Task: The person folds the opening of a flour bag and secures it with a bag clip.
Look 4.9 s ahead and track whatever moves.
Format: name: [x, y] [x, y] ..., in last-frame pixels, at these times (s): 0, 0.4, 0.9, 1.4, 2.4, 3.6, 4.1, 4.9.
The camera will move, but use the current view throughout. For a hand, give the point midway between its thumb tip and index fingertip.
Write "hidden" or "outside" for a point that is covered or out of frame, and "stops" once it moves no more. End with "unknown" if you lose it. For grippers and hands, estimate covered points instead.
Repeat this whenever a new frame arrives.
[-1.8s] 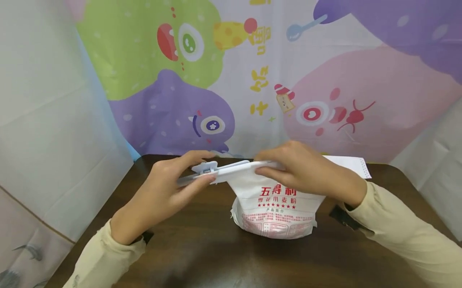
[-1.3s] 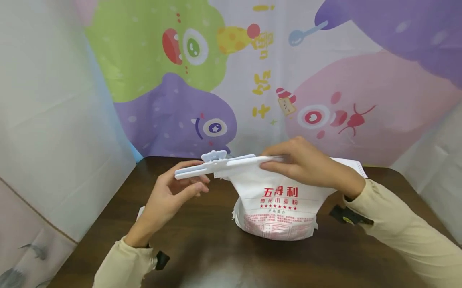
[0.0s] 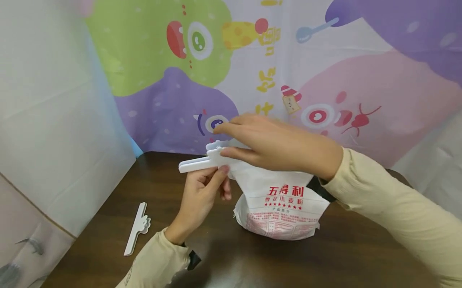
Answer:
plain white bag clip: [219, 157] [218, 157] [221, 162] [237, 166] [249, 161] [254, 161] [253, 163] [249, 159]
left hand: [226, 175] [226, 176] [226, 182] [221, 188] [227, 175] [231, 175] [231, 180] [227, 177]
right hand: [217, 146] [216, 152] [220, 157] [239, 161] [252, 159] [257, 159] [252, 160] [249, 158]

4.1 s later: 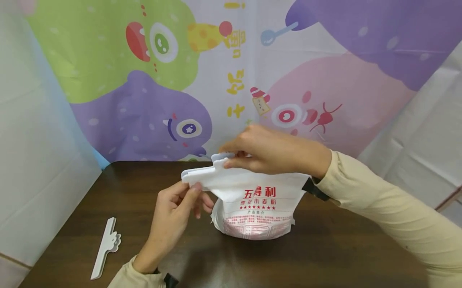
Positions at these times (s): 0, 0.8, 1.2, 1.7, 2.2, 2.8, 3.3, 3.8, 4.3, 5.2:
plain white bag clip: [224, 168] [219, 165] [225, 166] [223, 164] [223, 163] [223, 162] [223, 163] [216, 164] stops
right hand: [223, 165] [219, 164] [226, 166] [254, 152] [284, 160] [279, 165] [279, 168] [290, 167] [303, 164] [305, 166]

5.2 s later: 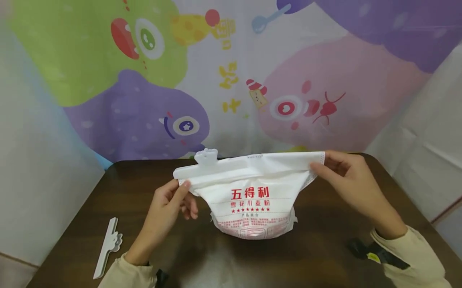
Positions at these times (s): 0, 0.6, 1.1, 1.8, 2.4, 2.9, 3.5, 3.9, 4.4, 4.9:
bag clip with dark striped face: [108, 246] [108, 246] [111, 239] [123, 240] [114, 247] [108, 251] [103, 244] [129, 244] [171, 258] [207, 266]
left hand: [191, 185] [180, 214] [121, 245] [121, 239] [126, 240] [112, 246] [103, 242] [127, 240] [167, 253] [207, 258]
right hand: [303, 163] [308, 169] [308, 170] stops

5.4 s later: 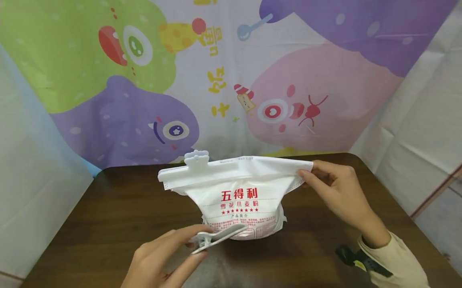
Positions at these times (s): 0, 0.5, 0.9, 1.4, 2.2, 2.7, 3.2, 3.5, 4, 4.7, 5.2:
bag clip with dark striped face: [213, 238] [219, 219] [221, 201] [234, 171] [253, 150] [253, 148] [262, 143] [268, 147] [278, 152] [281, 153] [285, 160]
left hand: [208, 236] [211, 221] [214, 202] [227, 173] [247, 151] [249, 148] [255, 147] [259, 150] [269, 152] [272, 154] [274, 159]

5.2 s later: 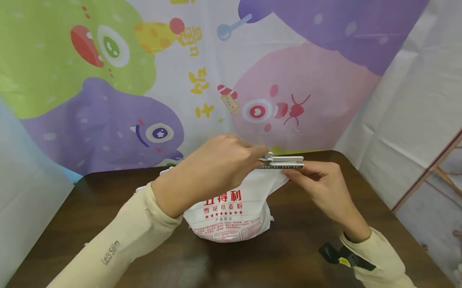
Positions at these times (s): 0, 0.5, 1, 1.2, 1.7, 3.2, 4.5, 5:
plain white bag clip: [165, 173] [165, 173] [165, 173] [165, 173] [165, 173] [171, 185] [137, 199] [139, 197]
bag clip with dark striped face: [266, 162] [265, 162] [265, 158] [262, 160] [261, 159] [263, 167] [257, 166] [253, 168]
left hand: [255, 161] [260, 162] [260, 152] [236, 157] [193, 176] [200, 178] [216, 184] [216, 181]
right hand: [278, 169] [278, 168] [280, 164] [280, 165] [278, 166] [274, 165] [251, 168] [251, 170]

